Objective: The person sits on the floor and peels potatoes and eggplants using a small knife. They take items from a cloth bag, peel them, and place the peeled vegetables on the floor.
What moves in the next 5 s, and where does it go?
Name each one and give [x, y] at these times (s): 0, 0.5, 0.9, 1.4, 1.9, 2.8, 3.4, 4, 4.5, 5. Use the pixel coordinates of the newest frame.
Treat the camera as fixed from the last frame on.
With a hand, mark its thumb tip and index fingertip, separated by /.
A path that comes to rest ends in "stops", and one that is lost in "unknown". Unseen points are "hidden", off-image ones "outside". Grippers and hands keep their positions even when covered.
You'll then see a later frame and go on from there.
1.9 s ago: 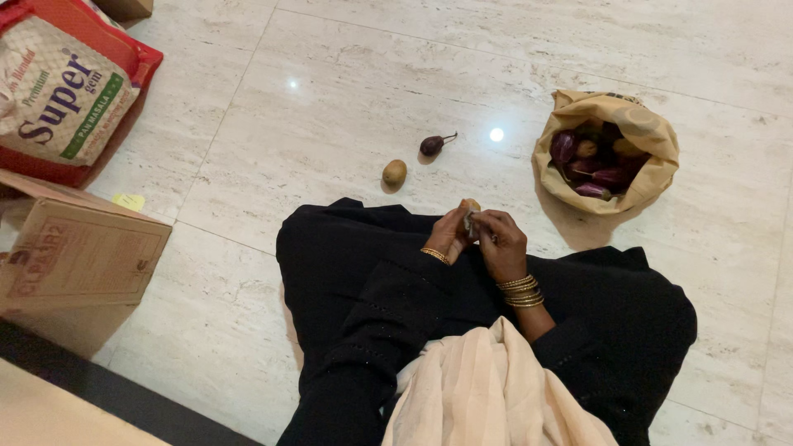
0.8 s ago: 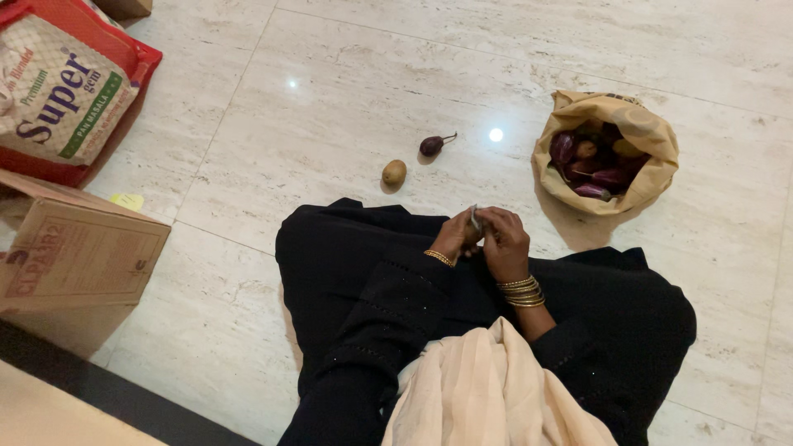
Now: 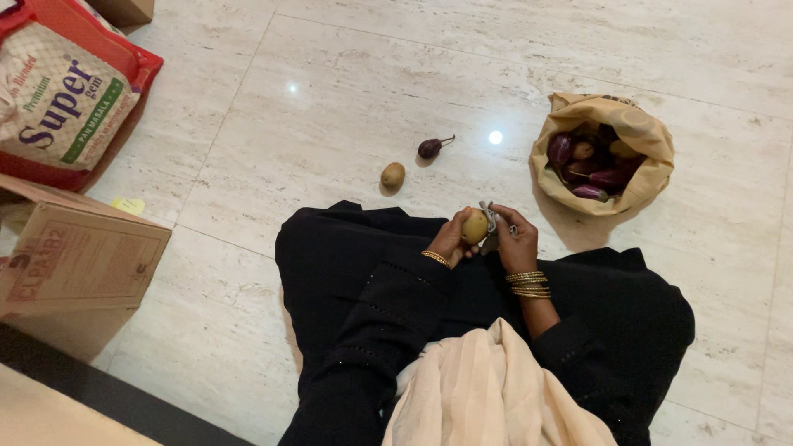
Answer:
large yellow-brown potato: [473, 225] [474, 225] [462, 217] [466, 219] [466, 230] [466, 214] [461, 214] [466, 214] [464, 217] [466, 221]
small grey rag: [488, 224] [486, 222] [461, 224] [465, 226] [472, 228] [462, 223] [466, 223] [472, 220] stops
left hand: [464, 206]/[479, 219] [467, 208]/[475, 213] [447, 203]/[465, 208] [456, 203]/[473, 211] [464, 203]/[479, 214] [451, 201]/[470, 205] [453, 206]/[458, 202] [456, 211]/[459, 206] [460, 210]/[464, 202] [464, 211]/[463, 208]
right hand: [497, 218]/[491, 208] [495, 218]/[491, 207] [474, 234]/[468, 220] [477, 229]/[471, 216] [482, 226]/[477, 212] [474, 234]/[465, 221] [477, 230]/[473, 219] [484, 223]/[479, 212] stops

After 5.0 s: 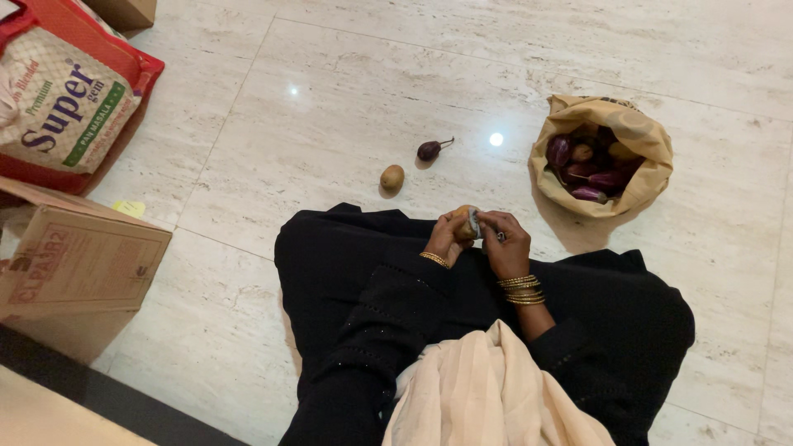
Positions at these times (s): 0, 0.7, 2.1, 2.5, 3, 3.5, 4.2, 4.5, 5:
left hand: [463, 214]/[462, 210] [470, 215]/[475, 214] [459, 210]/[470, 214] [461, 211]/[471, 215] [459, 210]/[471, 214] [465, 214]/[473, 213] [480, 222]/[485, 222] [465, 212]/[481, 216] [455, 208]/[478, 215]

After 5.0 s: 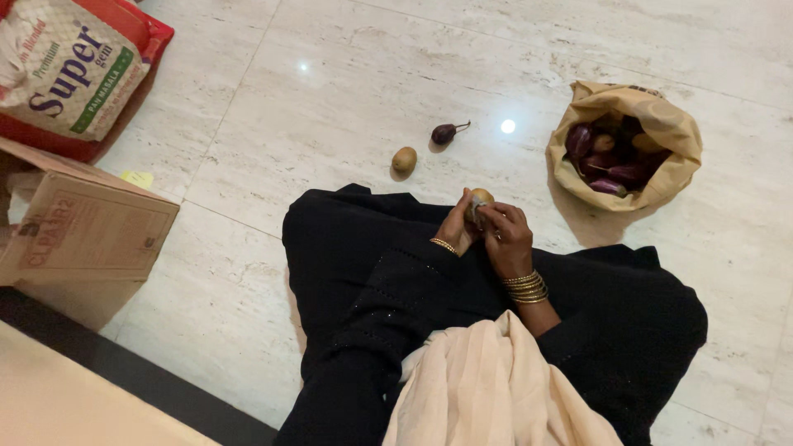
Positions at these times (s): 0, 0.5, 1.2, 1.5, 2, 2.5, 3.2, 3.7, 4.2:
large yellow-brown potato: [480, 204] [477, 204] [481, 211] [474, 202] [445, 193] [418, 184] stops
small grey rag: [477, 212] [484, 211] [498, 205] [499, 216] [501, 210] [510, 200] [514, 197] [649, 156] [590, 182]
small dark eggplant: [444, 134] [444, 134] [444, 134] [444, 134] [444, 134] [485, 143] [484, 136] stops
left hand: [465, 190]/[488, 198] [469, 191]/[481, 194] [501, 214]/[484, 207] [492, 210]/[460, 192] [454, 169]/[430, 155] [491, 149]/[489, 134] [489, 181]/[478, 162] [621, 179]/[637, 147] [492, 185]/[485, 185]
right hand: [487, 220]/[483, 208] [494, 215]/[491, 204] [506, 209]/[501, 196] [505, 209]/[503, 198] [505, 202]/[504, 192] [517, 201]/[514, 185] [525, 199]/[515, 184] [644, 168]/[665, 140] [588, 187]/[597, 164]

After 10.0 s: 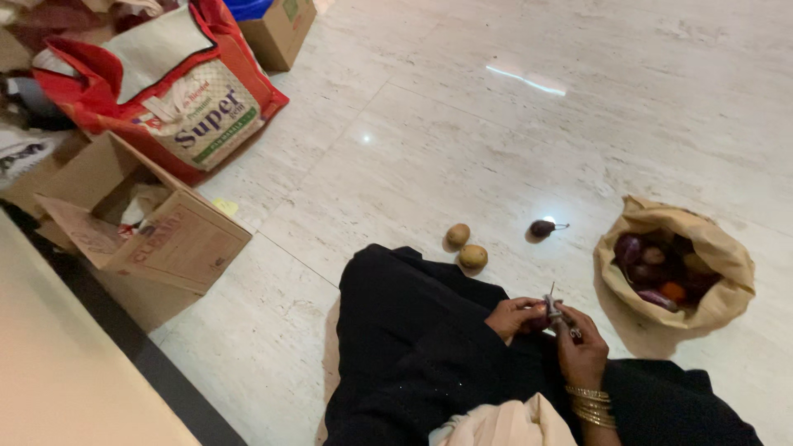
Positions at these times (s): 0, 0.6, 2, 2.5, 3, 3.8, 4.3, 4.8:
small grey rag: [554, 313] [559, 308] [662, 278] [671, 282] [563, 305] [619, 267] [617, 248] [635, 246]
small purple eggplant: [541, 318] [536, 301] [543, 247] stops
larger long-stemmed purple eggplant: [658, 300] [658, 300] [658, 300] [622, 278] [530, 305] [586, 265] [607, 245] [617, 245]
left hand: [542, 307]/[547, 303] [530, 294]/[534, 291] [627, 283]/[640, 265] [625, 291]/[616, 264] [522, 287]/[530, 284] [577, 243]/[595, 250] [590, 234]/[604, 238] [609, 223]/[626, 226]
right hand: [557, 320]/[560, 304] [558, 314]/[561, 298] [655, 282]/[670, 273] [659, 285]/[673, 275] [568, 321]/[571, 300] [618, 269]/[620, 251] [624, 256]/[620, 238] [639, 260]/[636, 241]

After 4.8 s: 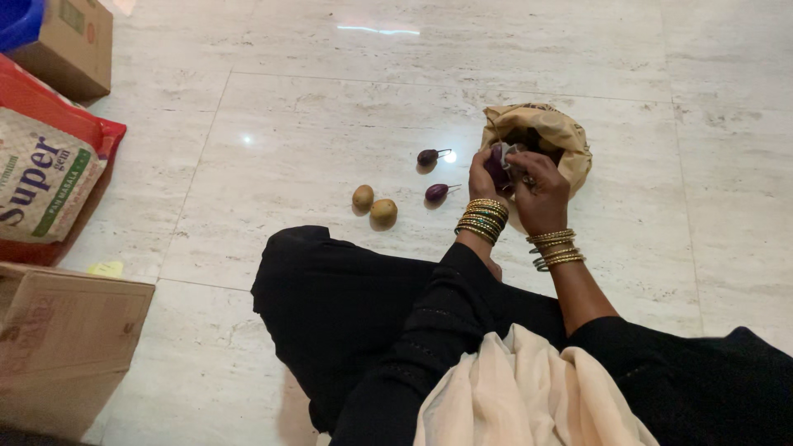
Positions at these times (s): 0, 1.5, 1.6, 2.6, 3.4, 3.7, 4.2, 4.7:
small grey rag: [511, 161] [510, 164] [520, 154] [537, 146] [534, 143] [524, 148] [515, 154] [541, 151]
larger long-stemmed purple eggplant: [498, 167] [511, 152] [514, 164] [524, 160] [524, 153] stops
left hand: [485, 150]/[499, 148] [491, 145]/[503, 139] [502, 146]/[514, 143] [511, 147]/[519, 144] [506, 143]/[516, 139] [504, 142]/[514, 141] [500, 140]/[508, 139] [509, 145]/[511, 135]
right hand: [518, 172]/[510, 157] [524, 180]/[512, 166] [535, 180]/[522, 157] [548, 175]/[540, 151] [546, 166]/[538, 144] [538, 172]/[529, 150] [526, 177]/[516, 157] [546, 160]/[542, 143]

